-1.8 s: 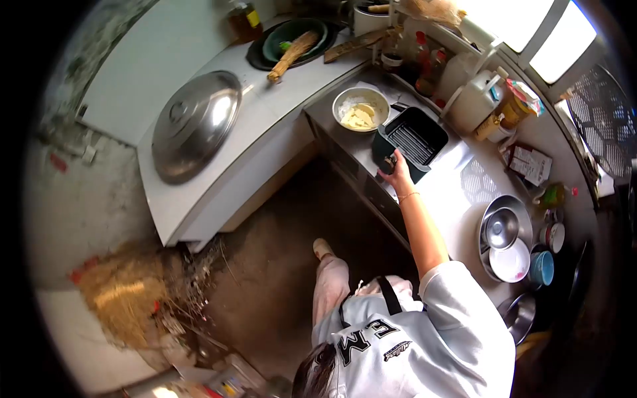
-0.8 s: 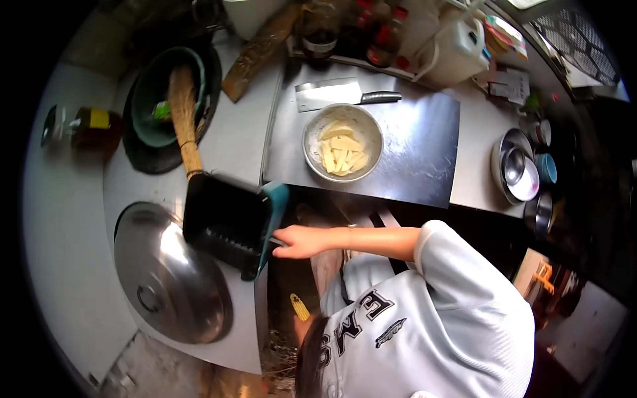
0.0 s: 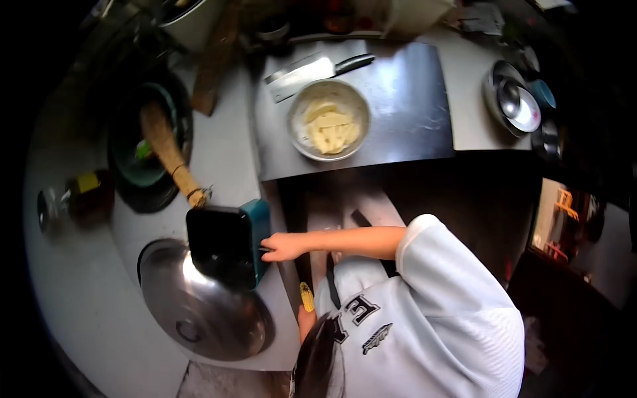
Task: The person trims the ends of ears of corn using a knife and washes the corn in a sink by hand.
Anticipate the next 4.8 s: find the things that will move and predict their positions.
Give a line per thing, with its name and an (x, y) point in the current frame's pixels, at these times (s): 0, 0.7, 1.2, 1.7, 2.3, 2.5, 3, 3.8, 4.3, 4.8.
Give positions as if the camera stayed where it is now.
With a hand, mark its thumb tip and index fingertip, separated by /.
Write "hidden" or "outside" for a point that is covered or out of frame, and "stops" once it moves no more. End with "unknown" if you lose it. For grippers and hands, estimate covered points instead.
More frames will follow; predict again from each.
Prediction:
teal and black air fryer basket: (229, 244) (238, 242) (249, 236) (249, 236) (240, 231) (228, 228) (232, 218) stops
husked ear of corn: (308, 299) (313, 314) (319, 293) (325, 266) (320, 263) (316, 254) (326, 242) (405, 181) (432, 118) (428, 114)
steel cleaver: (309, 75) (309, 75) (309, 75) (309, 75) (309, 75) (309, 75) (309, 75) (414, 76) (461, 121) (428, 122)
left hand: (317, 305)/(309, 306) (319, 309)/(310, 310) (321, 280)/(317, 282) (315, 250)/(315, 252) (322, 249)/(316, 248) (323, 246)/(316, 243) (334, 232)/(324, 231) (415, 179)/(394, 172) (436, 125)/(434, 106) (429, 122)/(433, 106)
right hand: (264, 259)/(270, 252) (272, 256)/(280, 254) (374, 89)/(372, 79) (351, 143)/(347, 133) (283, 216)/(264, 210) (268, 199)/(249, 194) (361, 95)/(351, 88) (457, 101)/(457, 90) (478, 144)/(482, 145) (459, 142)/(464, 143)

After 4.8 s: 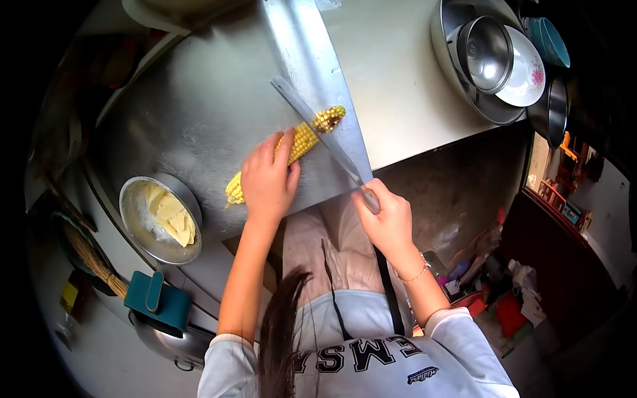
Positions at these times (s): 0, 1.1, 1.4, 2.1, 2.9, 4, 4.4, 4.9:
husked ear of corn: (285, 152) (287, 147) (301, 129) (305, 127) (291, 143) (280, 132) (282, 127) (278, 130)
steel cleaver: (318, 129) (286, 142) (266, 147) (270, 148) (280, 132) (285, 88) (281, 85) (270, 90)
left hand: (293, 163)/(291, 132) (292, 158)/(283, 143) (288, 161)/(280, 147) (288, 160)/(280, 146) (291, 156)/(283, 135) (295, 139)/(272, 123) stops
right hand: (354, 196)/(367, 194) (354, 195)/(362, 186) (353, 198)/(357, 189) (357, 199)/(360, 186) (354, 183)/(360, 173) (334, 136)/(337, 134) (329, 137)/(332, 132) (320, 141)/(326, 134)

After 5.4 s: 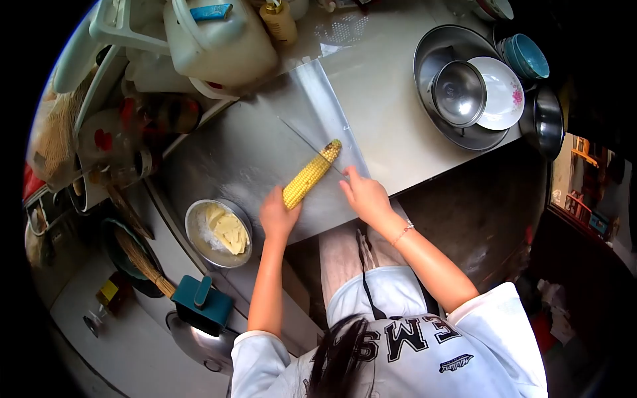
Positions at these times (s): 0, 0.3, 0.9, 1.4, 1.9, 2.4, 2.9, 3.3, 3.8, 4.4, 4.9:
husked ear of corn: (309, 176) (311, 179) (312, 192) (316, 198) (304, 199) (296, 210) (288, 238) (276, 293) (312, 339) (456, 321) (491, 355)
steel cleaver: (311, 144) (301, 147) (305, 156) (304, 165) (295, 163) (322, 152) (326, 135) (342, 152) (474, 284) (484, 294) (523, 350)
left hand: (299, 201)/(285, 195) (304, 206)/(288, 198) (305, 220)/(291, 216) (311, 225)/(298, 219) (305, 227)/(300, 225) (308, 228)/(297, 213) (269, 254)/(300, 229) (284, 310)/(263, 269) (290, 357)/(277, 329) (450, 331)/(460, 309) (489, 362)/(496, 346)
right hand: (343, 183)/(347, 173) (340, 179)/(348, 175) (355, 190)/(362, 185) (351, 195)/(354, 189) (338, 181)/(344, 179) (360, 185)/(369, 185) (357, 174)/(365, 166) (377, 204)/(385, 199) (430, 342)/(432, 336) (466, 324)/(467, 325) (496, 366)/(501, 352)

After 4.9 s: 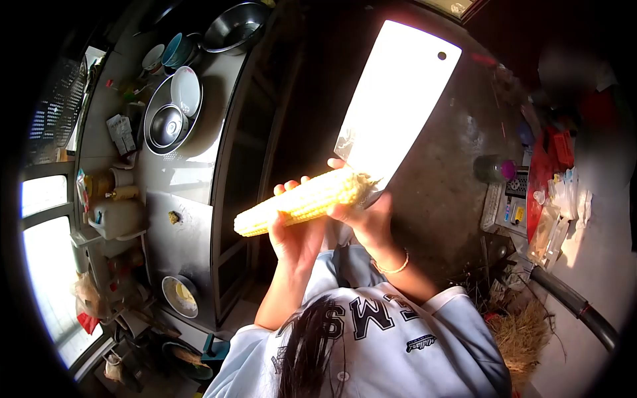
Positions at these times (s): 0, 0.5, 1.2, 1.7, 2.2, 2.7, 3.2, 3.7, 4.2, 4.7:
husked ear of corn: (302, 201) (338, 192) (345, 185) (335, 183) (307, 196) (329, 184) (340, 197) (337, 197) (326, 198) (243, 215)
steel cleaver: (394, 109) (422, 111) (407, 145) (361, 162) (325, 187) (382, 145) (356, 180) (388, 163) (379, 168) (367, 171)
left hand: (275, 217)/(278, 186) (322, 213)/(309, 185) (337, 211)/(333, 197) (328, 212)/(323, 199) (311, 214)/(306, 198) (328, 216)/(321, 199) (338, 222)/(332, 210) (338, 224)/(336, 207) (326, 215)/(321, 207) (254, 223)/(245, 217)
right hand: (329, 204)/(339, 174) (350, 199)/(362, 172) (417, 181)/(424, 191) (398, 206)/(410, 209) (377, 201)/(390, 206) (402, 197)/(420, 209) (396, 205)/(405, 206) (407, 198)/(417, 203) (397, 221)/(409, 229) (382, 206)/(394, 215)

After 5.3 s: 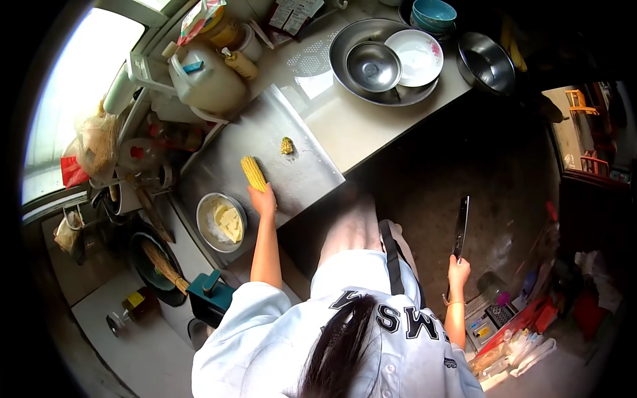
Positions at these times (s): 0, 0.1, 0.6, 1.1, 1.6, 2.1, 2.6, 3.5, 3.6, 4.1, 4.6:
steel cleaver: (462, 227) (466, 222) (506, 224) (543, 200) (554, 177) (557, 145) (569, 152) (601, 155) (600, 151) (591, 148) (586, 145)
husked ear of corn: hidden hidden (505, 34) (505, 34) (506, 34) (499, 32) (565, 49) (589, 143) (588, 145) (572, 145) (565, 145)
left hand: (270, 184)/(255, 185) (268, 184)/(251, 182) (330, 148)/(332, 134) (506, 74)/(510, 72) (511, 26)/(517, 28) (507, 22)/(508, 23) (575, 56)/(566, 44) (600, 144)/(597, 141) (596, 147)/(593, 143) (583, 146)/(579, 141) (576, 147)/(573, 142)
right hand: (453, 255)/(454, 265) (456, 252)/(456, 261) (489, 246)/(483, 254) (537, 214)/(532, 222) (551, 190)/(551, 197) (555, 154)/(556, 159) (565, 161)/(566, 166) (607, 176)/(608, 178) (606, 175)/(607, 176) (597, 171)/(600, 172) (592, 168)/(594, 168)

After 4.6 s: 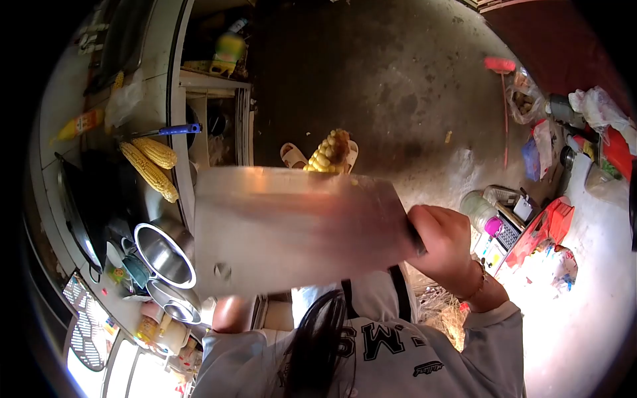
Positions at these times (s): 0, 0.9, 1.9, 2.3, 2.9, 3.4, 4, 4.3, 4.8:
steel cleaver: (299, 231) (327, 151) (349, 156) (326, 142) (367, 130) (368, 119) (403, 125) (422, 120) (270, 184)
husked ear of corn: (327, 156) (312, 160) (314, 163) (339, 189) (338, 153) (342, 140) (340, 133) (316, 155) (302, 179)
left hand: (298, 233)/(295, 202) (307, 182)/(303, 155) (325, 183)/(316, 162) (341, 194)/(344, 177) (325, 178)/(320, 162) (333, 159)/(328, 143) (343, 156)/(335, 138) (335, 180)/(328, 157) (303, 202)/(307, 187)
right hand: (400, 231)/(413, 224) (383, 194)/(390, 193) (393, 190)/(397, 185) (376, 191)/(382, 193) (395, 183)/(398, 187) (405, 171)/(412, 174) (412, 180)/(422, 194) (408, 192)/(420, 206) (371, 177)/(381, 174)

